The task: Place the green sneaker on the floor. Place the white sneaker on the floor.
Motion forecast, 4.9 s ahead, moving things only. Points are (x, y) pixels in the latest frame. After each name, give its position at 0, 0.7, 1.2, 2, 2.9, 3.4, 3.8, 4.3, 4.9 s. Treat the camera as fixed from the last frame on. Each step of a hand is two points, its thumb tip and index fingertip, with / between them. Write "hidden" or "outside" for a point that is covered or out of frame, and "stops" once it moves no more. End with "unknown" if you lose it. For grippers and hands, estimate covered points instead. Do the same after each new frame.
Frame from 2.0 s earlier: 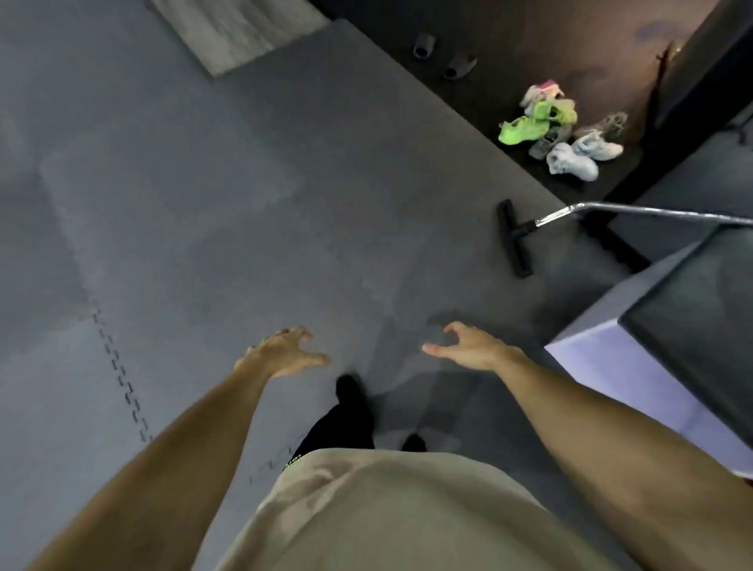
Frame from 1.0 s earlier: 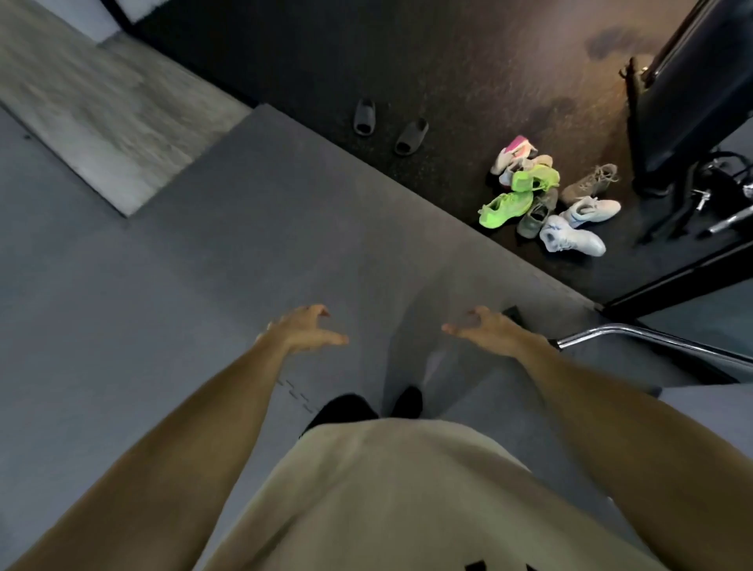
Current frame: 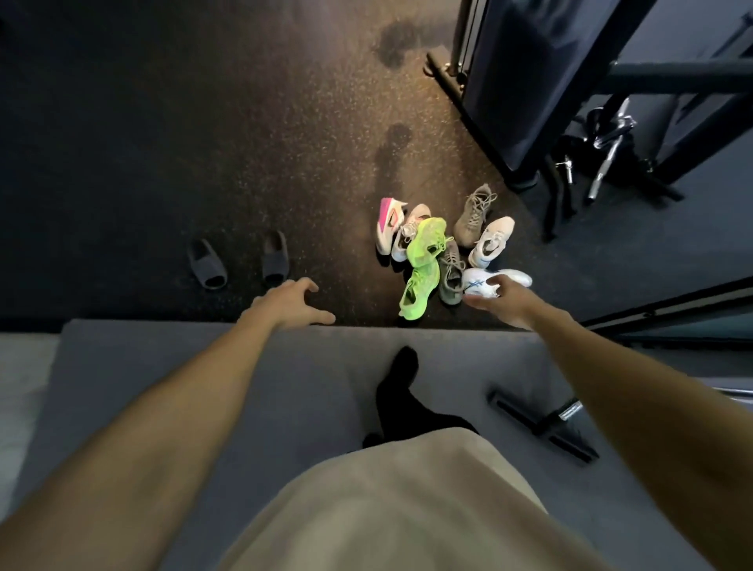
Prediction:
neon green sneaker: (427, 240) (427, 240) (427, 240) (424, 236) (314, 240) (304, 259) (312, 263) stops
neon green sneaker: (419, 288) (419, 288) (419, 288) (421, 285) (342, 240) (328, 257) stops
left hand: (338, 316)/(317, 289) (383, 241)/(379, 229) (420, 252)/(409, 252) (419, 235)/(413, 235) (306, 243)/(306, 247) (301, 263)/(299, 267) (303, 251)/(299, 248) (357, 219)/(358, 214) (395, 213)/(406, 209)
right hand: (461, 293)/(486, 280) (433, 257)/(447, 255) (417, 289)/(427, 292) (425, 284)/(427, 285) (346, 241)/(347, 243) (331, 257)/(333, 258) (331, 251)/(340, 253) (383, 225)/(389, 230) (388, 251)/(397, 251)

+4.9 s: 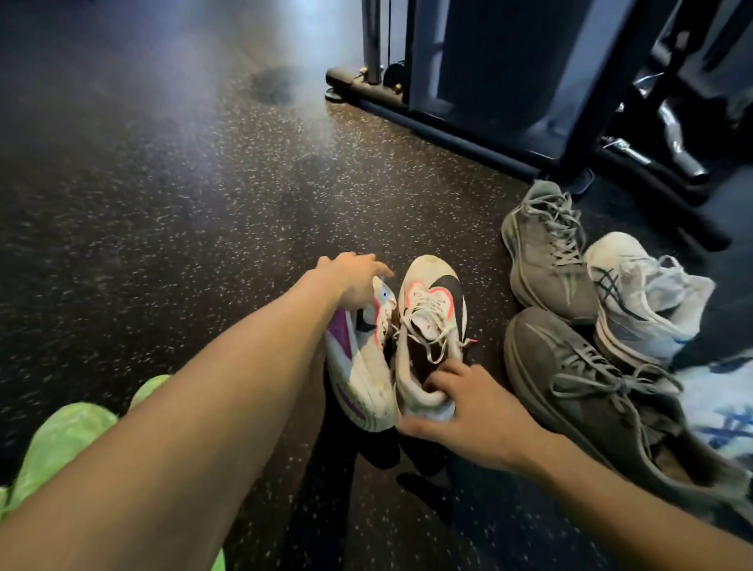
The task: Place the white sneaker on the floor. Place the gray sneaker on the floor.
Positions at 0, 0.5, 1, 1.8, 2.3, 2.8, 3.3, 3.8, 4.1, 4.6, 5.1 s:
white and pink sneaker: (362, 353) (331, 354) (306, 342) (272, 431) (276, 463) (265, 443) stops
white and pink sneaker: (429, 336) (432, 341) (466, 319) (390, 429) (358, 447) (349, 427) stops
gray sneaker: (612, 406) (612, 406) (612, 406) (612, 406) (612, 406) (612, 406) (612, 406) (612, 406) (537, 368) (495, 315) (494, 313)
left hand: (368, 291)/(392, 275) (335, 287)/(351, 278) (310, 341)/(299, 309) (296, 503)/(300, 463) (299, 497)/(278, 507) (389, 465)/(352, 443) (658, 515)/(609, 463) (723, 561)/(693, 467) (616, 451)/(603, 407) (555, 373)/(533, 363) (551, 370)/(532, 356)
right hand: (399, 420)/(424, 404) (410, 417)/(426, 410) (442, 415)/(460, 403) outside/(394, 563) outside outside/(441, 487) outside (718, 310)/(708, 277) (642, 250)/(637, 235) (568, 216)/(568, 202) (540, 236)/(545, 224)

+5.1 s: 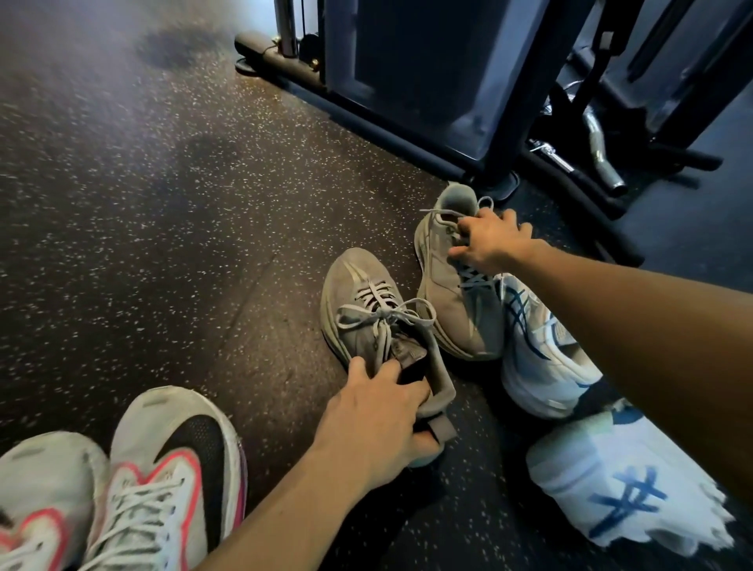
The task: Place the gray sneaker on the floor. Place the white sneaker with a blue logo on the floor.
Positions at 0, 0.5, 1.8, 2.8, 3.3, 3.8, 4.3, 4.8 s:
gray sneaker: (382, 347) (341, 364) (289, 502) (300, 558) (306, 498) stops
gray sneaker: (460, 273) (446, 293) (411, 459) (416, 507) (412, 480) stops
white sneaker with blue logo: (545, 350) (545, 350) (545, 350) (545, 350) (545, 350) (545, 350) (569, 332) (552, 365)
white sneaker with blue logo: (629, 483) (629, 483) (629, 483) (629, 483) (629, 483) (655, 464) (660, 462) (695, 464)
left hand: (435, 429)/(417, 408) (398, 453)/(383, 430) outside outside outside/(468, 497) (598, 471)/(584, 395) (601, 405)/(611, 363) (579, 430)/(554, 393)
right hand: (446, 251)/(456, 236) (439, 248)/(455, 250) (433, 447)/(431, 429) (413, 503)/(400, 471) (661, 472)/(650, 450) (624, 529)/(629, 521) (602, 490)/(610, 508) (660, 507)/(680, 484)

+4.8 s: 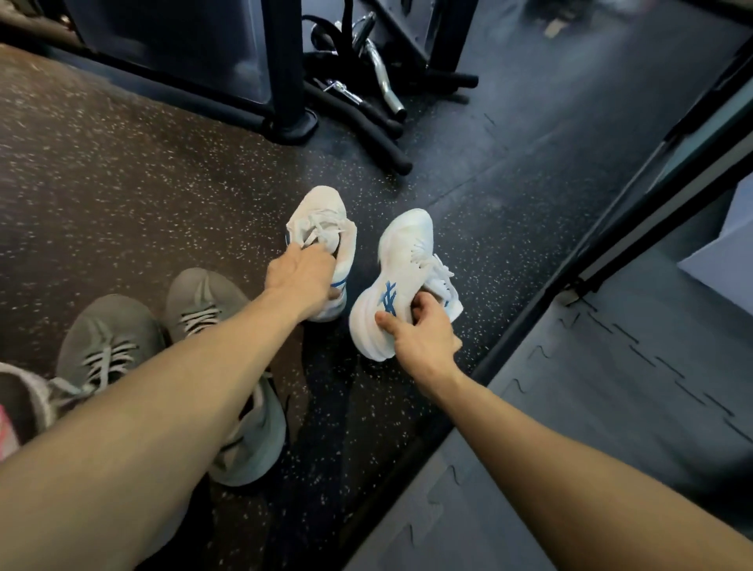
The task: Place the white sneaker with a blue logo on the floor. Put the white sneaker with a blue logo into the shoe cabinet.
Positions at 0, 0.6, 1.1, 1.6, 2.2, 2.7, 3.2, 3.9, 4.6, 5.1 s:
white sneaker with blue logo: (320, 251) (304, 335) (304, 338) (306, 345) hidden hidden hidden hidden hidden hidden
white sneaker with blue logo: (404, 283) (386, 330) (379, 336) (401, 343) hidden hidden hidden hidden hidden hidden
left hand: (340, 288)/(325, 270) (334, 392)/(314, 369) (326, 406)/(312, 385) (320, 429)/(309, 406) unknown
right hand: (374, 311)/(392, 296) (373, 357)/(380, 352) (376, 408)/(380, 370) (386, 435)/(398, 389) unknown

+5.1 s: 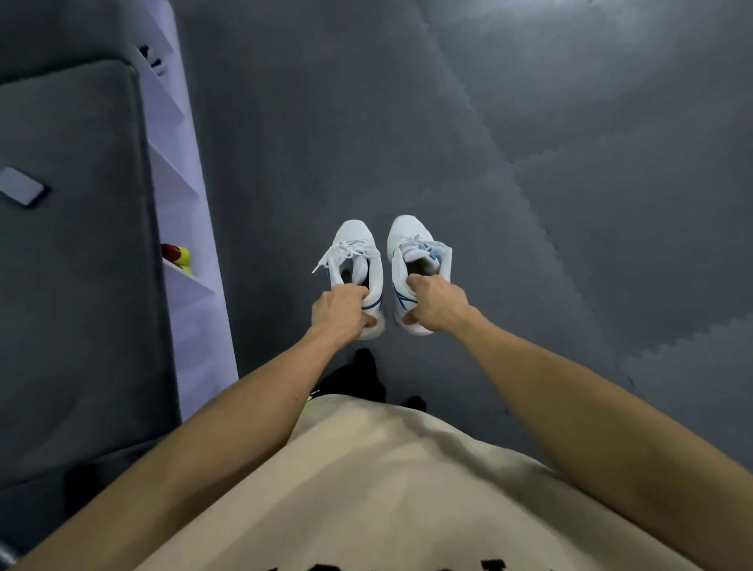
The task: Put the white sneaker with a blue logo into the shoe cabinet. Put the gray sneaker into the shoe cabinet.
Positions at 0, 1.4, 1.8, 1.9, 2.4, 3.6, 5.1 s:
white sneaker with blue logo: (354, 276) (230, 292) (229, 339) (233, 347) (222, 378) (193, 401) (193, 401)
white sneaker with blue logo: (416, 272) (224, 255) (223, 312) (226, 324) (216, 354) (190, 376) (190, 376)
left hand: (372, 313)/(360, 309) (273, 287)/(267, 296) (260, 333)/(256, 338) (259, 341)/(256, 345) (238, 371)/(230, 377) (231, 380)/(205, 391) (298, 306)/(304, 328)
right hand: (405, 306)/(414, 290) (266, 267)/(252, 265) (254, 316)/(243, 315) (253, 326)/(242, 326) (237, 359)/(222, 361) (220, 370)/(196, 374) (271, 273)/(263, 281)

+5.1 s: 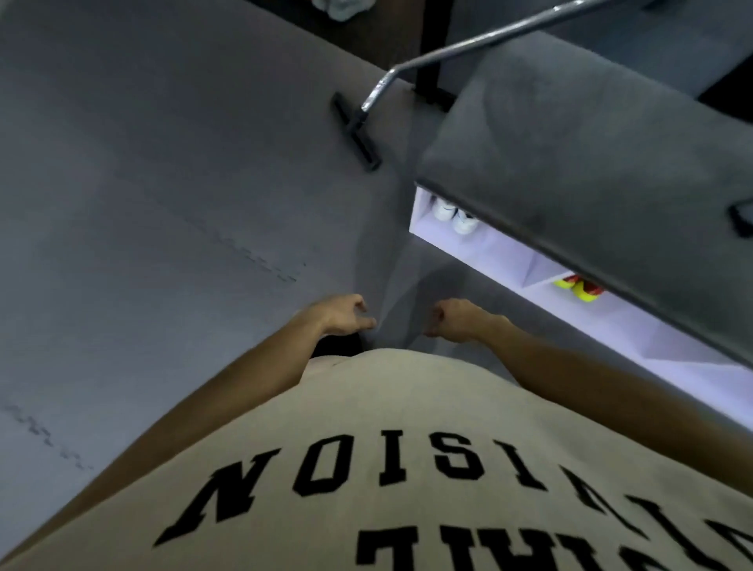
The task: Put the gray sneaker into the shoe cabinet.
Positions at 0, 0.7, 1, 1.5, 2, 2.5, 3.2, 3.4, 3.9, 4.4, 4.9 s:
gray sneaker: (349, 8) (349, 8) (349, 8) (349, 8) (349, 8) (349, 8) (349, 8) (349, 8) outside outside outside
left hand: (375, 324)/(362, 312) (198, 206)/(196, 206) (172, 131)/(171, 137) outside outside outside outside outside outside outside outside
right hand: (424, 332)/(432, 321) (251, 190)/(265, 189) (215, 111)/(231, 107) outside outside outside outside outside (337, 1)/(338, 3) outside outside

